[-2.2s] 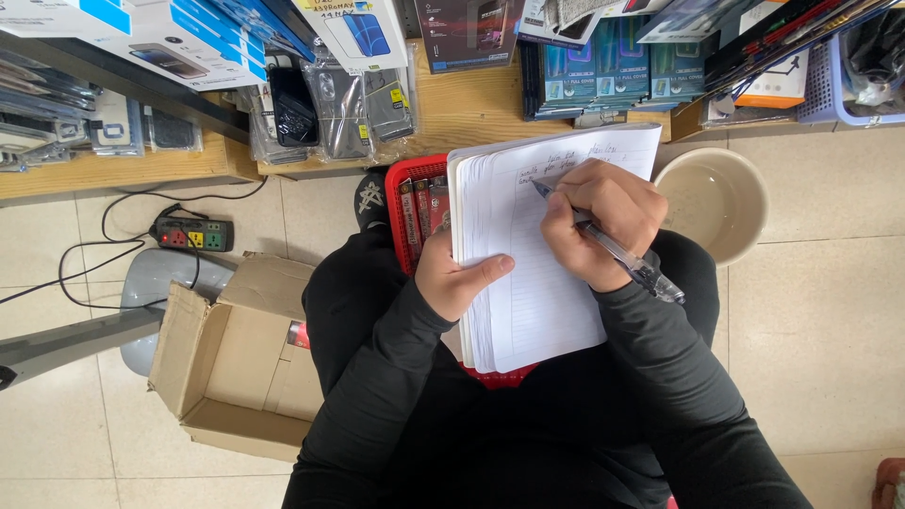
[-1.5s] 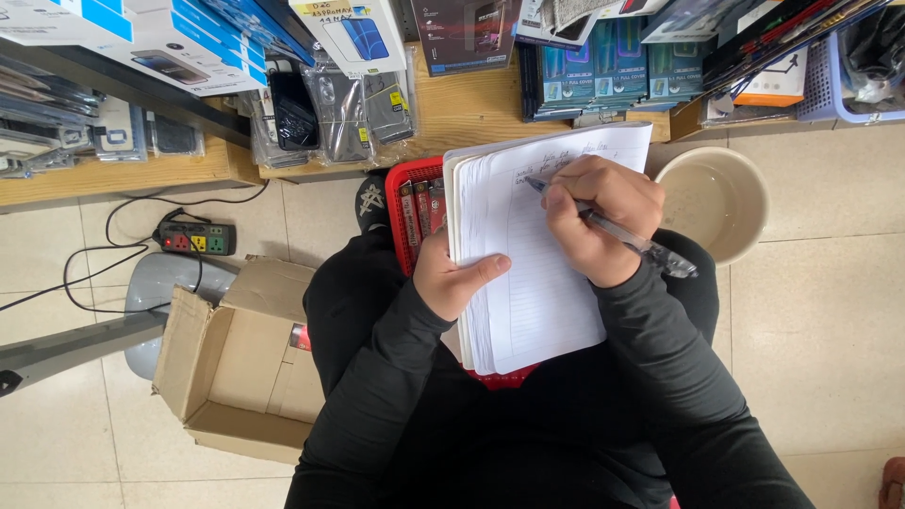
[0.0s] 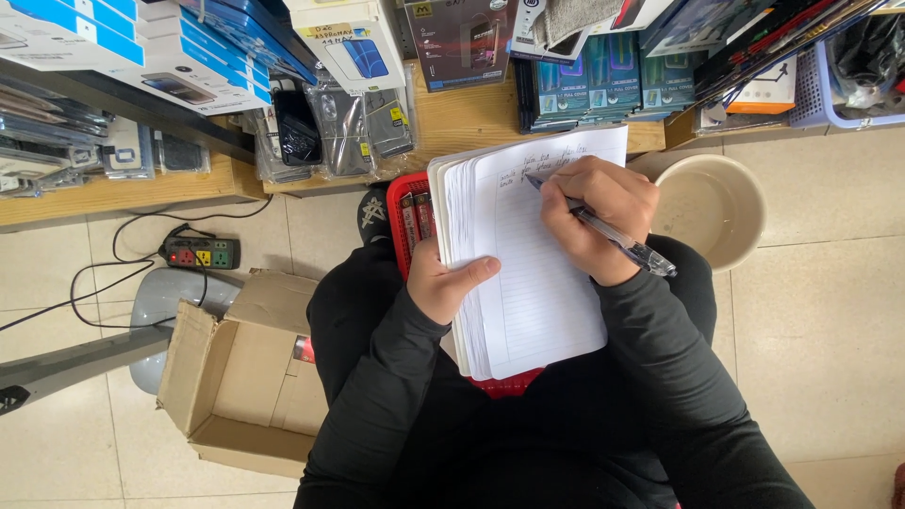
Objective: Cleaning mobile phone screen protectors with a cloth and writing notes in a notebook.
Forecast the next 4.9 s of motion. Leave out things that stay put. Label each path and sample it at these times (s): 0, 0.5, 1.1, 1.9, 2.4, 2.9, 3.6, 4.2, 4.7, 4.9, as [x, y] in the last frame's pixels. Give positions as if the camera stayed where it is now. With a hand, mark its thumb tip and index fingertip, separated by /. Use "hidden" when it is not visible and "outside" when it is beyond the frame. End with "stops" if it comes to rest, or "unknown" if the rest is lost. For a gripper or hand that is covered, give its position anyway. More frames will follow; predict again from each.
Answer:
clear pen with black grip: [601, 228] [603, 232] [604, 230] [629, 216] [615, 220] [613, 224] [608, 225] stops
right hand: [546, 175]/[563, 208] [549, 175]/[566, 213] [554, 173]/[569, 210] [563, 178]/[575, 183] [554, 170]/[569, 195] [555, 175]/[567, 200] [550, 179]/[561, 189] [547, 183]/[554, 197] stops

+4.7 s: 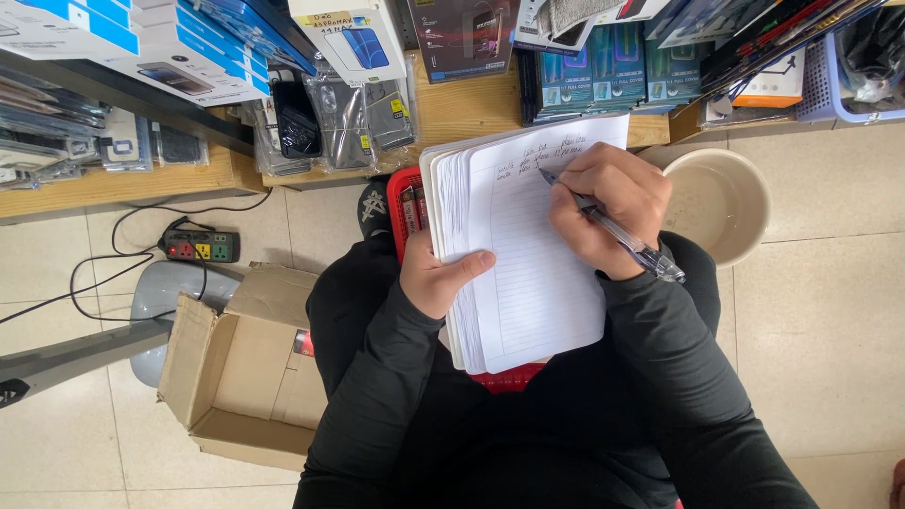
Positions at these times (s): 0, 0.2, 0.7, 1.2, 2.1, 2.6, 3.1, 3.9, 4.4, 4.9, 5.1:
white lined notebook: [522, 243] [521, 243] [517, 243] [517, 242] [517, 243] [516, 243] [517, 243] [515, 244] [514, 243] [425, 163] [385, 141]
clear pen with black grip: [612, 226] [610, 222] [623, 223] [612, 216] [617, 217] [617, 219] [626, 224] [616, 224] [629, 222] [701, 175] [689, 168]
left hand: [492, 255]/[485, 234] [492, 254]/[485, 233] [490, 252]/[482, 234] [489, 251]/[482, 234] [489, 253]/[483, 233] [489, 252]/[482, 234] [488, 253]/[483, 231] [489, 251]/[483, 237] [488, 251]/[482, 234] [403, 189]/[373, 150] [369, 164]/[331, 128]
right hand: [553, 175]/[562, 192] [557, 173]/[562, 190] [566, 173]/[582, 180] [559, 165]/[569, 186] [563, 163]/[576, 191] [563, 165]/[575, 195] [570, 167]/[586, 199] [565, 166]/[575, 194] [577, 162]/[588, 195] [658, 129]/[659, 152] [643, 127]/[647, 149]

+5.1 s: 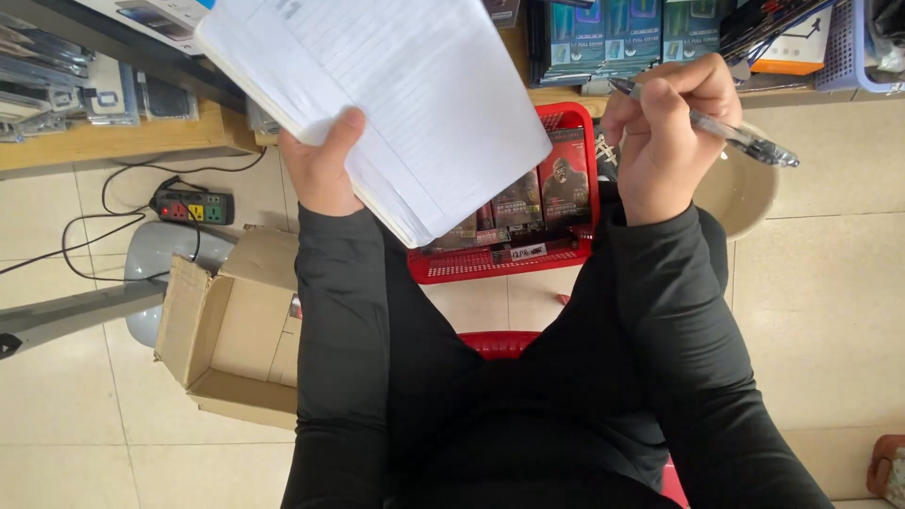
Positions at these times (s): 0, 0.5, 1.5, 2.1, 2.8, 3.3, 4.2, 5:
white lined notebook: [379, 88] [485, 135] [526, 180] [522, 180] [519, 179] [522, 190] stops
clear pen with black grip: [704, 122] [662, 122] [653, 170] [692, 158] [667, 163] [650, 169] [646, 168] [654, 170]
left hand: [361, 112]/[321, 72] [446, 128]/[437, 97] [496, 193]/[490, 164] [493, 195]/[487, 159] [488, 184]/[475, 155] [486, 195]/[480, 174] [485, 197]/[480, 181] [490, 198]/[482, 181]
right hand: [658, 74]/[661, 101] [593, 127]/[607, 136] [602, 107]/[608, 126] [655, 93]/[649, 108] [631, 108]/[613, 80] [591, 108]/[602, 132] [591, 107]/[600, 135] [605, 105]/[611, 139]

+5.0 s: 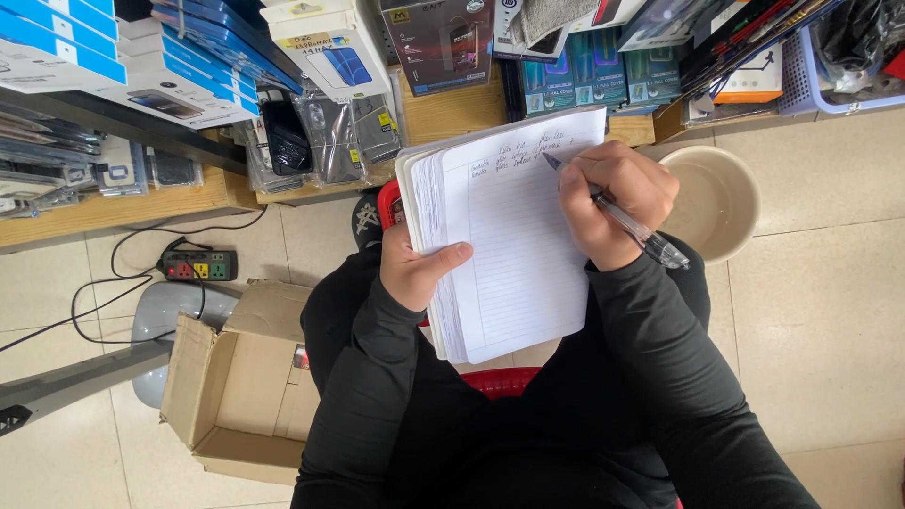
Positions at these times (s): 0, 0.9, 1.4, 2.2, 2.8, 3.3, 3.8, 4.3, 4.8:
right hand: [565, 158]/[576, 186] [568, 158]/[580, 194] [570, 159]/[583, 194] [576, 154]/[591, 196] [582, 156]/[598, 197] [585, 157]/[599, 196] [595, 157]/[605, 197] stops

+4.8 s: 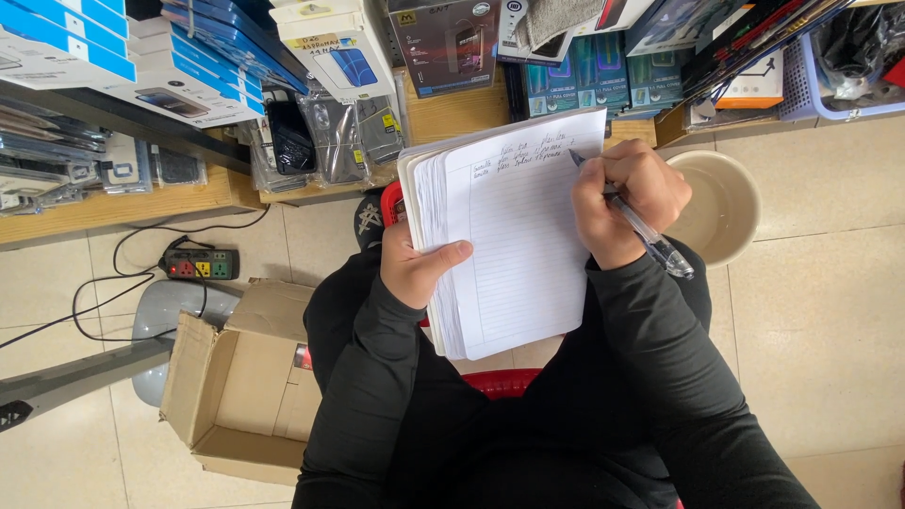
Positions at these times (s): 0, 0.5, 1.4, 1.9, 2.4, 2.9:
white lined notebook: [501, 233] [503, 234] [501, 233] [499, 233] [481, 214] [481, 184]
clear pen with black grip: [632, 216] [636, 217] [636, 214] [642, 212] [544, 181] [598, 203]
left hand: [469, 242]/[461, 223] [468, 243]/[462, 227] [469, 246]/[461, 232] [468, 240]/[460, 218] [457, 214]/[449, 184] [437, 185]/[425, 174]
right hand: [597, 151]/[607, 193] [602, 153]/[612, 194] [598, 150]/[610, 189] [606, 150]/[611, 180] [558, 160]/[544, 167] [545, 212]/[546, 188]

